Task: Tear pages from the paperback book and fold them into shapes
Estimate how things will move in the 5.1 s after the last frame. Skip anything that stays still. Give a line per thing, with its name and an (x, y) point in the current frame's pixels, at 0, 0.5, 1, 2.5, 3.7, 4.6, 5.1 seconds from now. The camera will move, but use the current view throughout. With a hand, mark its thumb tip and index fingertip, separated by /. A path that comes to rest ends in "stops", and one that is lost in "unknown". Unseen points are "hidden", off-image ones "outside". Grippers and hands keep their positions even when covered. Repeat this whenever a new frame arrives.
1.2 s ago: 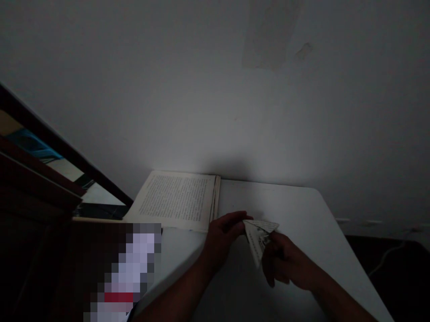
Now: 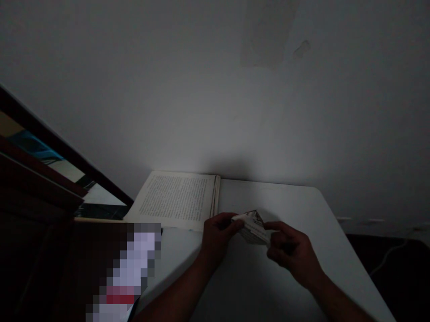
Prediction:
folded printed book page: (253, 227) (251, 225) (250, 226) (259, 237) (257, 237) (257, 241) (258, 245)
left hand: (243, 222)/(241, 217) (242, 220)/(240, 217) (243, 221)/(240, 220) (258, 256)/(257, 224) (251, 240)/(248, 237) (257, 245)/(258, 243) (257, 247)/(258, 249)
right hand: (265, 250)/(262, 227) (263, 238)/(258, 217) (265, 231)/(257, 227) (270, 235)/(268, 238) (270, 233)/(263, 234) (265, 242)/(261, 245) (265, 245)/(264, 252)

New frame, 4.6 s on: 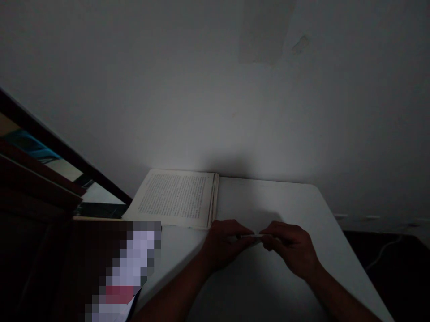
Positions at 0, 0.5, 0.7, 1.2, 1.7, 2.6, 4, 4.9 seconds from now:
folded printed book page: (255, 237) (256, 241) (258, 244) (258, 251) (257, 252) (258, 254) (257, 249) (258, 244)
left hand: (256, 241)/(256, 240) (256, 243)/(256, 245) (257, 247)/(254, 251) (254, 247)/(249, 255) (256, 245)/(251, 252) (256, 246)/(249, 255) (255, 241)/(246, 257) (255, 237)/(247, 253)
right hand: (263, 238)/(260, 241) (263, 241)/(263, 248) (262, 241)/(266, 255) (260, 243)/(272, 260) (261, 240)/(275, 260) (259, 243)/(275, 256) (259, 242)/(271, 256) (260, 241)/(263, 255)

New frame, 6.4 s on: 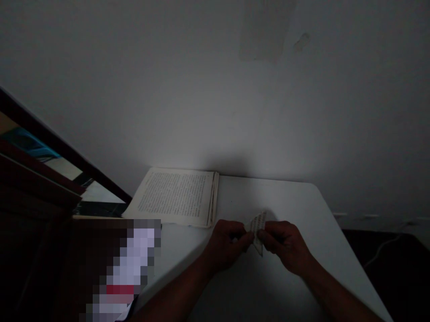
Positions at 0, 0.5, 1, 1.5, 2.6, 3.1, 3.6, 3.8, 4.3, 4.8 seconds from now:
folded printed book page: (257, 232) (257, 224) (258, 221) (259, 219) (257, 219) (264, 234) (253, 225) (253, 223) stops
left hand: (253, 235)/(246, 250) (256, 235)/(250, 249) (256, 236)/(255, 249) (258, 236)/(256, 249) (253, 240)/(248, 248) (252, 239)/(252, 245) (242, 220)/(240, 233) (242, 221)/(239, 231) (246, 225)/(247, 228) (244, 226)/(244, 231)
right hand: (260, 234)/(262, 247) (260, 230)/(265, 245) (259, 230)/(266, 242) (261, 229)/(270, 244) (270, 221)/(265, 232) (274, 222)/(264, 220) (261, 229)/(259, 230) (262, 227)/(257, 225) (268, 224)/(267, 220) (268, 229)/(270, 230)

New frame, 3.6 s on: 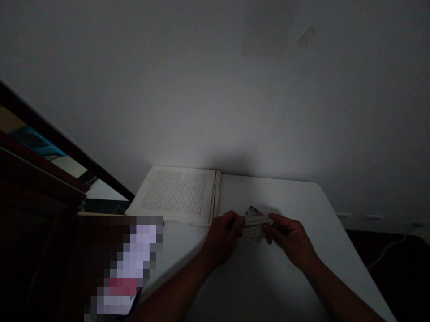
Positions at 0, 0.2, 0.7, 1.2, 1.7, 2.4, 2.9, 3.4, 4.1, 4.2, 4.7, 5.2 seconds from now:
folded printed book page: (255, 224) (255, 221) (257, 218) (256, 219) (253, 227) (255, 228) (254, 232) (255, 239) (255, 237) (255, 240) (255, 237) (256, 229)
left hand: (243, 218)/(241, 231) (244, 219)/(241, 230) (248, 224)/(249, 226) (245, 225)/(246, 230) (248, 225)/(250, 223) (250, 228)/(254, 227) (252, 236)/(255, 232) (253, 236)/(249, 241) (253, 234)/(250, 244) (253, 234)/(251, 244) (252, 229)/(250, 241) (250, 225)/(247, 239)
right hand: (263, 227)/(261, 228) (264, 225)/(258, 223) (270, 223)/(269, 218) (270, 228)/(272, 229) (262, 228)/(265, 225) (260, 232)/(252, 230) (260, 235)/(253, 233) (261, 235)/(260, 247) (263, 231)/(262, 243) (263, 232)/(263, 245) (260, 235)/(254, 246) (251, 245)/(253, 258)

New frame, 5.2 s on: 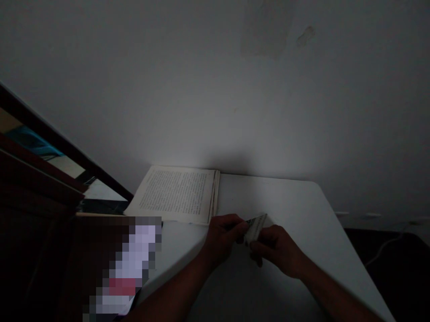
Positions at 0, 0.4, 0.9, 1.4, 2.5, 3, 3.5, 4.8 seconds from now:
folded printed book page: (255, 229) (252, 224) (252, 222) (258, 226) (263, 232) (257, 234) (258, 245) (258, 242)
left hand: (250, 224)/(246, 239) (245, 219)/(240, 236) (246, 221)/(246, 231) (256, 234)/(255, 225) (247, 233)/(253, 221) (252, 234)/(255, 231) (254, 228)/(253, 234) (248, 221)/(247, 228)
right hand: (251, 244)/(252, 258) (248, 246)/(255, 263) (260, 226)/(256, 215) (266, 218)/(260, 213) (265, 224)/(263, 212) (264, 227)/(256, 224) (257, 234)/(259, 243) (262, 224)/(265, 238)

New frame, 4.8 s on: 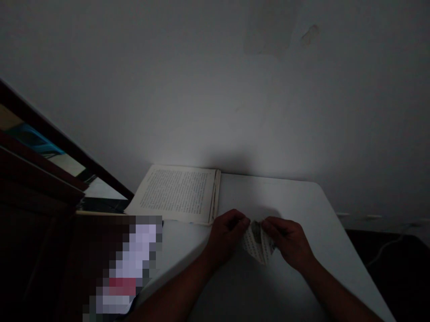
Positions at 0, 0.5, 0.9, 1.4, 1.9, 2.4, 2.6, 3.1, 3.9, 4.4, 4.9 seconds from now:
folded printed book page: (259, 241) (256, 239) (253, 227) (252, 220) (253, 224) (252, 224) (254, 224) (256, 226) (255, 213) (244, 213) (254, 216)
left hand: (248, 220)/(247, 228) (249, 220)/(248, 228) (246, 220)/(243, 212) (251, 231)/(249, 218) (252, 228)/(248, 226) (249, 225)/(248, 224) (252, 228)/(252, 224) (251, 226)/(246, 233) (248, 220)/(247, 218) (247, 220)/(253, 219) (244, 224)/(247, 218)
right hand: (263, 224)/(266, 238) (261, 226)/(260, 232) (262, 226)/(259, 223) (266, 230)/(261, 217) (259, 229)/(258, 227) (260, 225)/(257, 222) (262, 226)/(259, 224) (263, 227)/(261, 228) (259, 224)/(267, 206) (257, 231)/(254, 214) (264, 223)/(260, 217)

